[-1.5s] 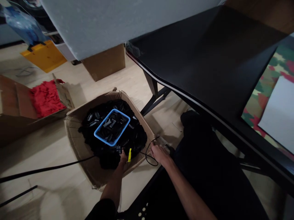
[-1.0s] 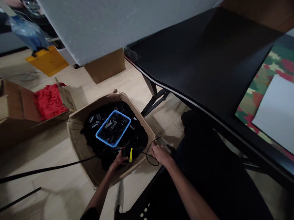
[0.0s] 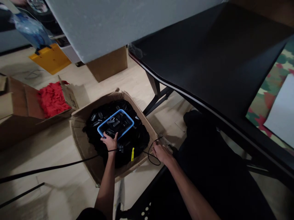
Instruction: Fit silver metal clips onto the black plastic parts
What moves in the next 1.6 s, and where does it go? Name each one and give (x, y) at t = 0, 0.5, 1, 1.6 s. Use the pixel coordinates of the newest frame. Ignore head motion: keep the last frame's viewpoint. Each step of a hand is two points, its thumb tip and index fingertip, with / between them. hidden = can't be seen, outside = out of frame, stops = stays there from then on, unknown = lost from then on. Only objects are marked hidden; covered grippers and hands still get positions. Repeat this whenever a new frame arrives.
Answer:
left hand: (117, 132)/(104, 132) (114, 130)/(105, 126) (113, 121)/(112, 118) (118, 123)/(115, 119)

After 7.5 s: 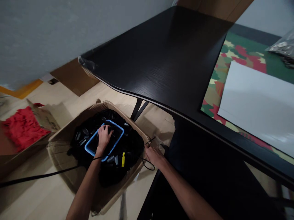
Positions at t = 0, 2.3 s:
left hand: (112, 130)/(110, 127) (130, 157)/(128, 153)

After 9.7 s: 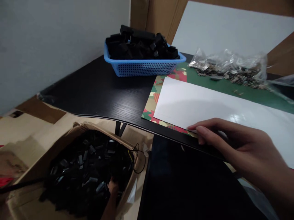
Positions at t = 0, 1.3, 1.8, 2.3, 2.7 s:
right hand: (198, 128)/(196, 133) (200, 125)/(194, 130) (207, 131)/(198, 135) (205, 132)/(198, 140) (202, 134)/(195, 137)

